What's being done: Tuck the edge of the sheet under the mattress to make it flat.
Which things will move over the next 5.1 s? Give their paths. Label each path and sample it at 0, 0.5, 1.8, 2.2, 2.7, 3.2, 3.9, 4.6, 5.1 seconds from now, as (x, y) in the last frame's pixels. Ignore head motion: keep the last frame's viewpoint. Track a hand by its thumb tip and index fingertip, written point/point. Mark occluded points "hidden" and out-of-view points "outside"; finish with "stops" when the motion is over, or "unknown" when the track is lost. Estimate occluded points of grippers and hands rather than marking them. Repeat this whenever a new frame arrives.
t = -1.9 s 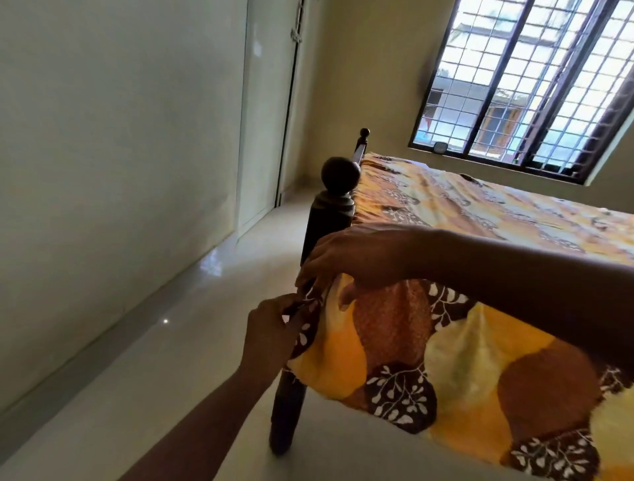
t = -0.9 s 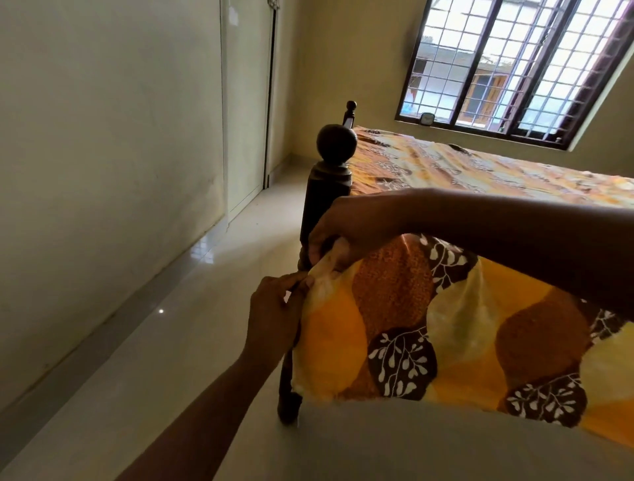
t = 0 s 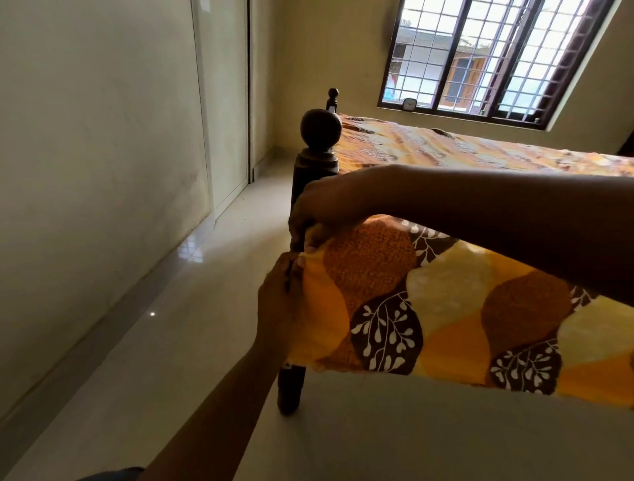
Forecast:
orange and brown patterned bedsheet: (461, 263) (455, 268) (517, 244) (519, 249) (517, 245) (511, 240) (513, 237) (525, 239) (525, 240)
left hand: (298, 263)/(308, 262) (312, 272)/(304, 270) (307, 289)/(302, 280) (306, 292)/(301, 283) (310, 295)/(305, 287) (317, 291)/(317, 288) (324, 301)/(316, 309) (303, 278)/(341, 271) (302, 304)/(342, 307)
right hand: (298, 243)/(287, 236) (302, 253)/(306, 250) (412, 348)/(406, 345) (406, 372)/(400, 381) (434, 321)/(406, 306) (453, 299)/(410, 293) (468, 299)/(411, 293) (472, 299)/(410, 296) (473, 299)/(413, 295)

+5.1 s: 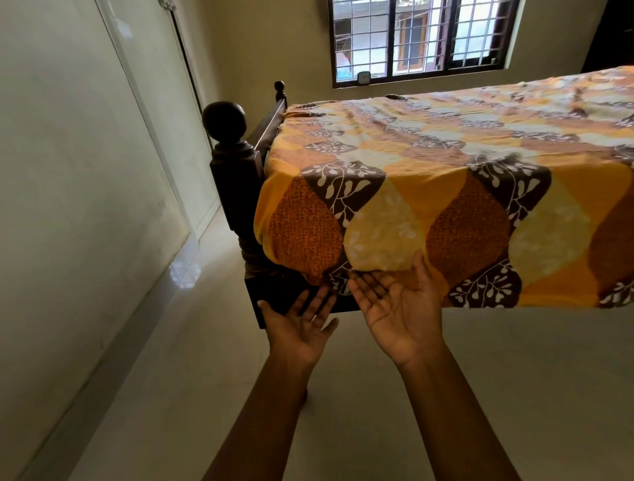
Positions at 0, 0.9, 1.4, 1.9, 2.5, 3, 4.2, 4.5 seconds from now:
orange and brown patterned bedsheet: (451, 178) (467, 166) (477, 168) (476, 171) (485, 170) (494, 168) (559, 153) (611, 156)
left hand: (263, 296)/(308, 290) (351, 288)/(364, 284) (342, 277)/(379, 271) (360, 290)/(379, 278) (404, 276)/(423, 265) (429, 300)/(441, 286) (608, 299)/(595, 298) outside
right hand: (414, 248)/(363, 260) (406, 295)/(396, 294) (449, 268)/(426, 266) (463, 276)/(432, 268) (516, 273)/(483, 259) (510, 283)/(490, 274) outside outside

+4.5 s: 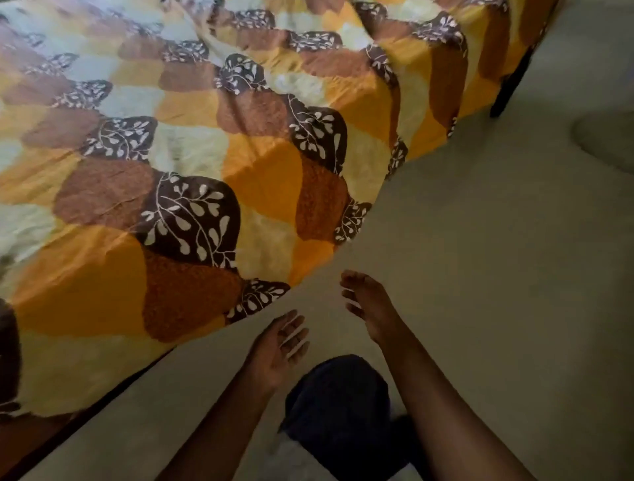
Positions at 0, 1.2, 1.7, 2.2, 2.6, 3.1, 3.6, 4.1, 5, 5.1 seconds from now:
orange and brown patterned bedsheet: (208, 149) hidden hidden (348, 21) (356, 18) (339, 35) (317, 88) (321, 84) stops

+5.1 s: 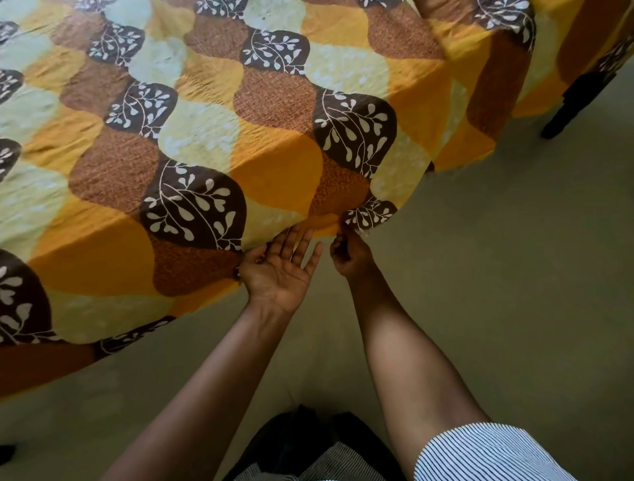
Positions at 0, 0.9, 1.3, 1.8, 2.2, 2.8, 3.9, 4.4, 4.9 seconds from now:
orange and brown patterned bedsheet: (238, 109) (235, 101) (235, 97) (237, 87) (237, 93) (182, 132) (79, 186) (81, 192) (73, 182)
left hand: (271, 239)/(296, 220) (284, 240)/(305, 225) (286, 224)/(317, 208) (295, 219)/(317, 200) (276, 264)/(285, 260) (175, 331)/(185, 326) (120, 329)/(142, 329) (72, 348)/(143, 306) (84, 342)/(143, 309)
right hand: (338, 223)/(339, 227) (370, 207)/(345, 201) (379, 191)/(352, 184) (390, 171)/(351, 164) (331, 239)/(325, 234) (216, 271)/(216, 259) (195, 285)/(205, 282) (212, 282)/(196, 279) (220, 255)/(185, 254)

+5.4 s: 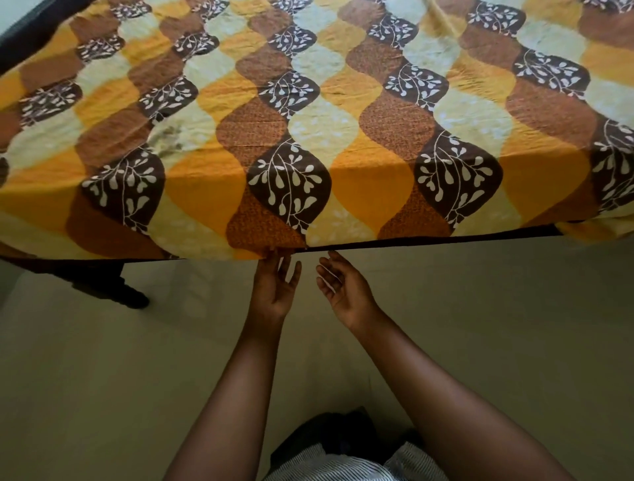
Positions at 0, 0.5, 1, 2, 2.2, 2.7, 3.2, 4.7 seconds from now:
orange and brown patterned bedsheet: (337, 119) (308, 126) (289, 135) (280, 167) (279, 164) (268, 164) (266, 156) (351, 132)
left hand: (278, 249)/(278, 243) (265, 243)/(269, 239) (269, 268)/(270, 268) (230, 266)/(271, 258) (235, 260)/(269, 247) (192, 267)/(233, 242) (203, 269)/(224, 253) (323, 247)/(354, 237)
right hand: (329, 261)/(325, 253) (300, 257)/(301, 241) (282, 260)/(288, 255) (320, 254)/(295, 237) (321, 240)/(298, 225) (310, 254)/(293, 235) (307, 254)/(289, 233) (387, 241)/(384, 237)

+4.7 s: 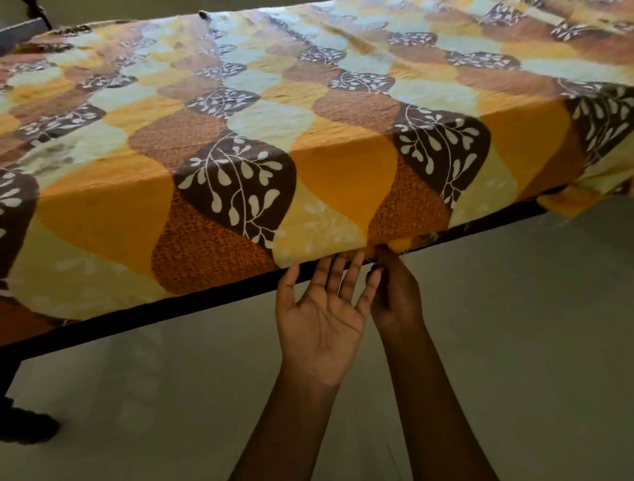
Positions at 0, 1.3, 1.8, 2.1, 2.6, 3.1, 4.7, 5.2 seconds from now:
orange and brown patterned bedsheet: (307, 134) (434, 66) (487, 73) (539, 48) (544, 17) (552, 25) outside outside
left hand: (304, 261)/(341, 244) (482, 231)/(481, 229) (624, 171)/(579, 179) outside outside outside unknown
right hand: (378, 246)/(373, 242) (574, 223)/(556, 213) outside outside outside outside outside outside

